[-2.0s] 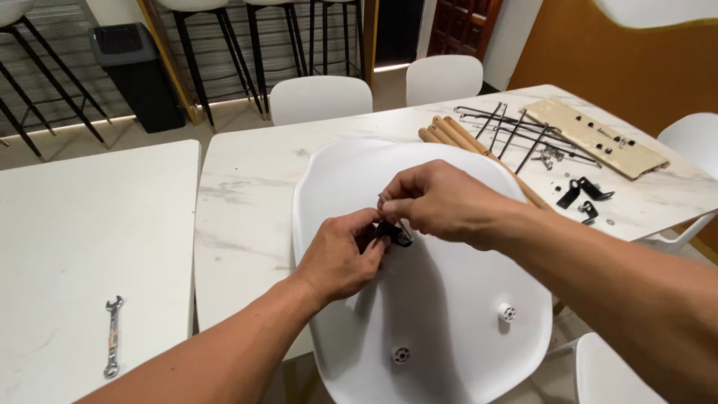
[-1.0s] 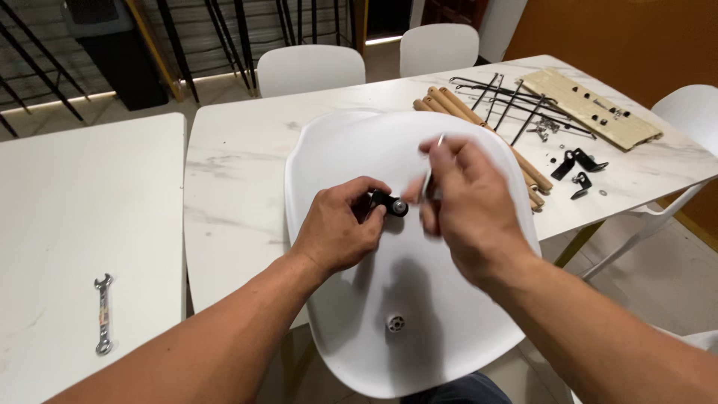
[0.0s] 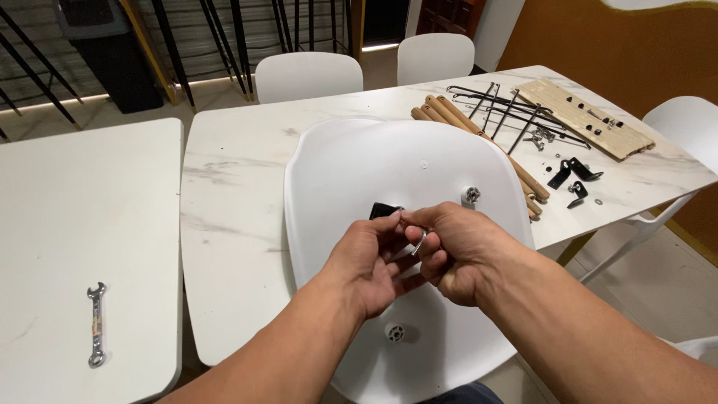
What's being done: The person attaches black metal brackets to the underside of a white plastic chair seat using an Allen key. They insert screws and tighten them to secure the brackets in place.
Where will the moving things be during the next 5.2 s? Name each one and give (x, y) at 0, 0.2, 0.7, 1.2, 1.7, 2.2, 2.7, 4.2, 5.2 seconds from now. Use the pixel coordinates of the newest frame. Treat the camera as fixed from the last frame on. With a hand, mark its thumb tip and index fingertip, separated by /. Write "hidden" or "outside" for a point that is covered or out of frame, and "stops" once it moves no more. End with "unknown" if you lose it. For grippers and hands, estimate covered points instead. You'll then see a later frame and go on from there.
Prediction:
silver Allen key: (421, 240) (423, 241) (417, 231) (412, 222) (419, 229) (423, 224) (422, 229) (420, 218) (412, 216)
left hand: (396, 215)/(407, 226) (397, 219)/(406, 226) (401, 215)/(413, 220) (386, 216)/(390, 226) (374, 216)/(380, 197) (376, 215)/(384, 200) (379, 216)/(385, 202) (388, 232)/(387, 219) (384, 228)/(383, 217)
right hand: (412, 214)/(413, 221) (412, 209)/(417, 220) (421, 231)/(412, 252) (420, 216)/(417, 237) (421, 247)/(420, 236) (428, 238)/(422, 236) (443, 231)/(441, 255) (440, 208)/(429, 220) (419, 212)/(413, 210)

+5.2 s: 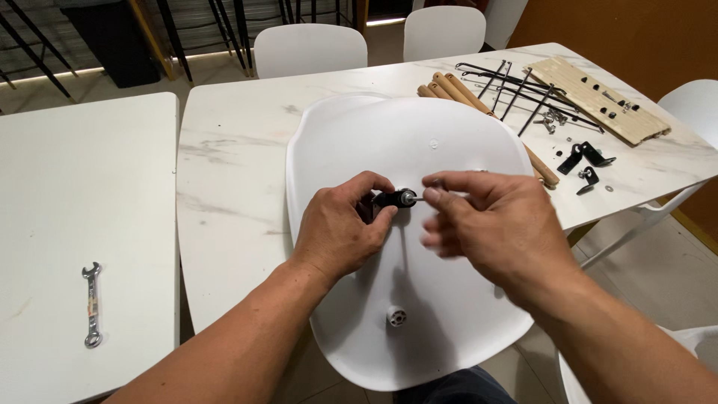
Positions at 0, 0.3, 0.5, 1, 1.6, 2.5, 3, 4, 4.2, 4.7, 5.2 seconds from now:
left hand: (390, 211)/(389, 199) (391, 213)/(389, 201) (391, 212)/(390, 202) (390, 214)/(390, 201) (392, 215)/(389, 201) (393, 213)/(391, 202) (401, 209)/(394, 199) (403, 204)/(397, 201) stops
right hand: (430, 195)/(422, 193) (432, 198)/(429, 208) (417, 222)/(417, 186) (450, 220)/(438, 212) (449, 197)/(453, 184) (444, 207)/(444, 210) (440, 181)/(449, 223) (444, 210)/(447, 201) (437, 189)/(455, 184) (430, 194)/(435, 202) (439, 213)/(428, 206)

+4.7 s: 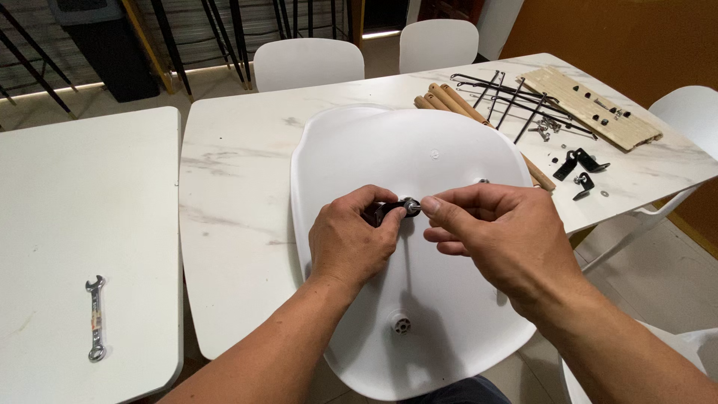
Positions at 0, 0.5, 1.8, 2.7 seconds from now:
silver Allen key: (420, 206) (422, 208) (440, 207) (422, 209)
right hand: (430, 204)/(435, 212) (439, 223)/(428, 216) (462, 194)/(464, 213) (434, 220)/(436, 224)

